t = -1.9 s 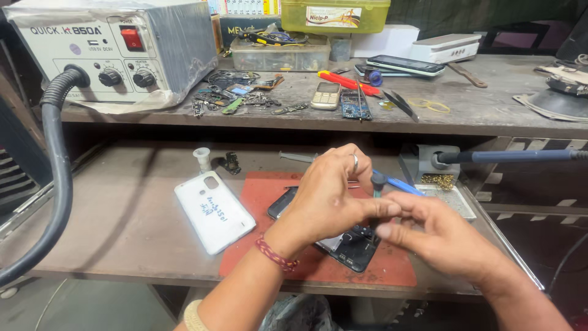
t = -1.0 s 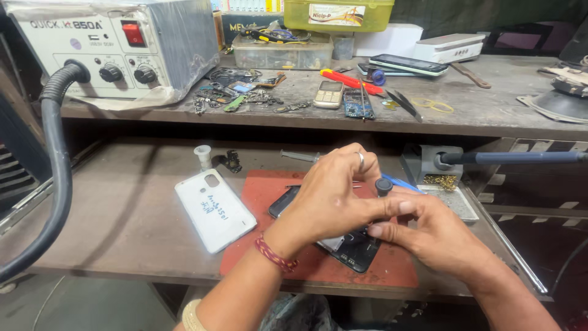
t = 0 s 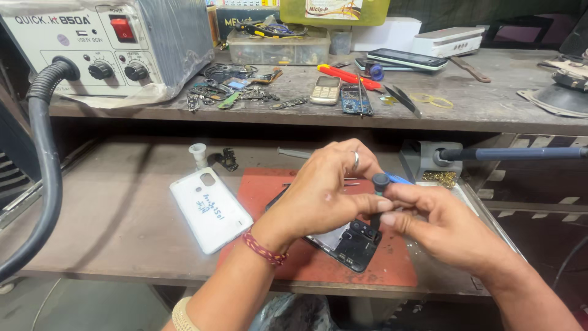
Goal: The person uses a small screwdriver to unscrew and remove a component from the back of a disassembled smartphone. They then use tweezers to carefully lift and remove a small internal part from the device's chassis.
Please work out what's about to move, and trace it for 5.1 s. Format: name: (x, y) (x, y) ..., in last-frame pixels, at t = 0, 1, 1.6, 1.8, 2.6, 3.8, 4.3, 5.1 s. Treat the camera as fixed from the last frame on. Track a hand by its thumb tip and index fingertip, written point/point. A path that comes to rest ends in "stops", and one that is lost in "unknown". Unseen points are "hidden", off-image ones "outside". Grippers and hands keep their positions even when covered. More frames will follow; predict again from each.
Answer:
small black and teal screwdriver: (377, 204) (382, 203) (386, 203) (379, 204) (372, 204) (387, 197) (386, 201) (370, 199)
left hand: (388, 208)/(377, 183) (394, 204)/(390, 166) (390, 200)/(397, 174) (388, 198)/(396, 188) (386, 204)/(371, 181) (388, 196)/(383, 173) (379, 200)/(377, 185) (379, 207)/(376, 190)
right hand: (385, 221)/(374, 213) (383, 219)/(381, 218) (380, 225)/(378, 222) (385, 220)/(367, 206) (381, 226)/(369, 212) (380, 223)/(366, 208) (381, 226)/(372, 215) (381, 223)/(365, 203)

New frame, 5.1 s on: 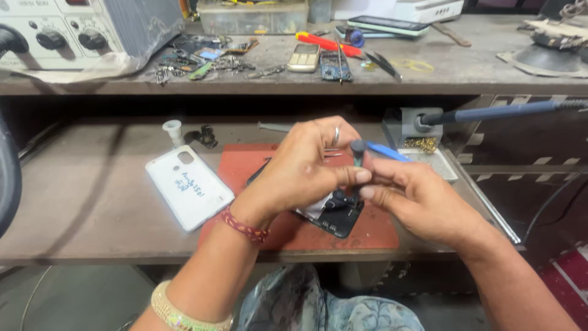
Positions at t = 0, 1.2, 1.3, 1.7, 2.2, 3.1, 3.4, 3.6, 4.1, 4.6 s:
small black and teal screwdriver: (356, 171) (368, 172) (363, 175) (363, 172) (363, 174) (369, 175) (368, 173) (361, 170) (361, 176) (362, 168)
left hand: (366, 178)/(362, 161) (384, 166)/(385, 154) (387, 165)/(398, 156) (372, 177)/(338, 157) (387, 193)/(341, 160) (372, 175)/(378, 166) (379, 184)/(342, 158) (379, 174)/(345, 155) (377, 173)/(373, 158) (391, 180)/(338, 160)
right hand: (369, 195)/(352, 176) (368, 197)/(356, 186) (365, 195)/(352, 181) (371, 194)/(359, 188) (377, 188)/(364, 178) (375, 201)/(358, 182) (375, 196)/(357, 188) (367, 204)/(350, 191) (366, 193)/(350, 157) (356, 201)/(348, 190)

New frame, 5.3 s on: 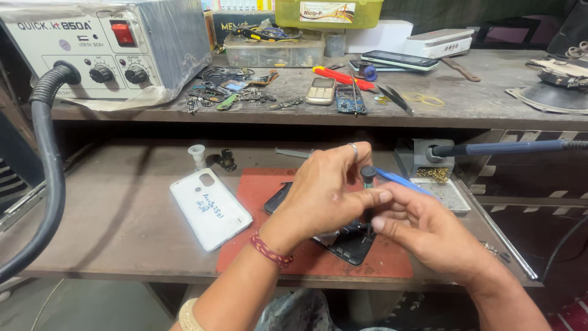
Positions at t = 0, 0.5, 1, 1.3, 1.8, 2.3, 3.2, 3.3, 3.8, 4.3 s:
small black and teal screwdriver: (368, 195) (377, 198) (367, 196) (364, 206) (376, 204) (364, 198) (392, 191) stops
left hand: (387, 196)/(358, 177) (374, 192)/(382, 183) (386, 210)/(358, 196) (394, 226)/(345, 200) (381, 208)/(392, 194) (395, 212)/(353, 193) (368, 217)/(371, 206) (367, 221)/(367, 210) (359, 236)/(364, 220) (360, 228)/(363, 216)
right hand: (379, 225)/(366, 198) (378, 219)/(363, 200) (377, 221)/(364, 193) (362, 236)/(368, 231) (380, 221)/(365, 185) (371, 229)/(361, 203) (385, 209)/(377, 196) (386, 210)/(379, 200) (382, 213)/(377, 200) (383, 214)/(373, 200)

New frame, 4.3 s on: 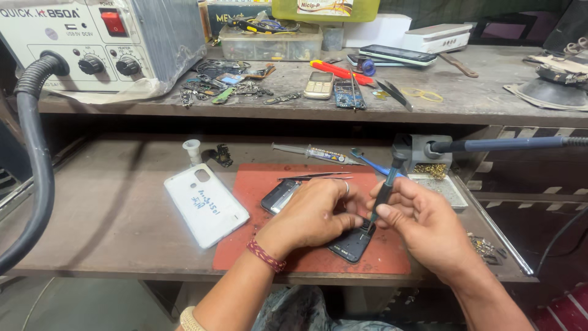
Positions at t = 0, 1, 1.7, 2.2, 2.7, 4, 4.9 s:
small black and teal screwdriver: (387, 188) (370, 189) (371, 186) (369, 194) (364, 190) (366, 186) (372, 188)
left hand: (357, 223)/(359, 211) (389, 202)/(348, 193) (388, 197)/(356, 184) (379, 210)/(374, 190) (389, 208)/(356, 188) (374, 194)/(367, 179) (379, 196)/(375, 186)
right hand: (380, 209)/(370, 195) (363, 219)/(367, 212) (370, 221)/(367, 209) (370, 213)/(370, 212) (361, 220)/(372, 215) (373, 211)/(368, 174) (372, 214)/(365, 190)

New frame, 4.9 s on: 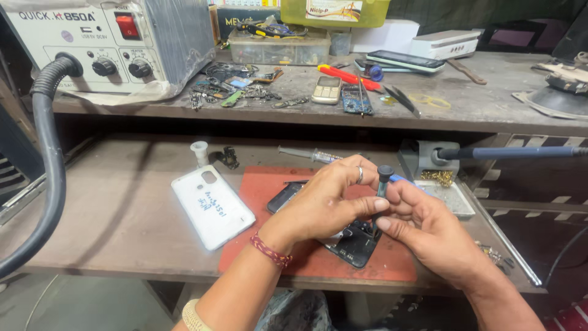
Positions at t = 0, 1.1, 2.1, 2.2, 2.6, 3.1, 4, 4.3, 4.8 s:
small black and teal screwdriver: (380, 196) (329, 177) (363, 209) stops
black tweezers: hidden hidden (345, 152) (352, 154) (370, 176) (377, 190) (382, 193) (382, 195) (384, 199)
left hand: (388, 205)/(384, 195) (321, 171)/(322, 167) (349, 169)/(338, 160) (356, 174)/(342, 162) (370, 192)/(369, 182) (367, 196)/(362, 192) (363, 198)/(361, 196) (357, 208)/(358, 204) (360, 208)/(359, 204)
right hand: (380, 222)/(373, 198) (335, 175)/(331, 169) (366, 177)/(373, 166) (370, 181)/(375, 173) (370, 217)/(363, 207) (372, 227)/(360, 211) (374, 228)/(368, 222) stops

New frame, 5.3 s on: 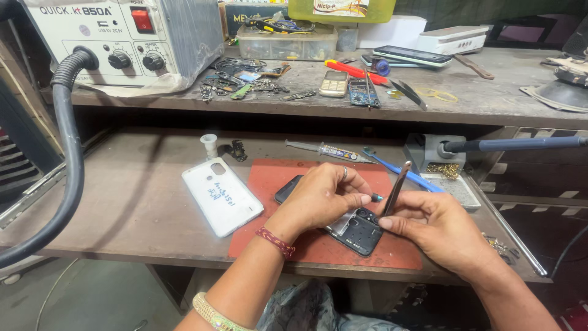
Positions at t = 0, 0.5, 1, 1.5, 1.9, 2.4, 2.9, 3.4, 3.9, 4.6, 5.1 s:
black tweezers: (395, 192) (399, 181) (398, 182) (390, 183) (386, 183) (399, 181) (388, 183) (390, 183) stops
right hand: (382, 224)/(375, 212) (385, 219)/(377, 209) (386, 219)/(378, 210) (381, 219)/(376, 212) (378, 220)/(378, 214) (382, 216)/(378, 209) (376, 219)/(377, 210) (376, 218)/(379, 210) (375, 217)/(382, 211) (375, 216)/(383, 207) (377, 215)/(383, 204)

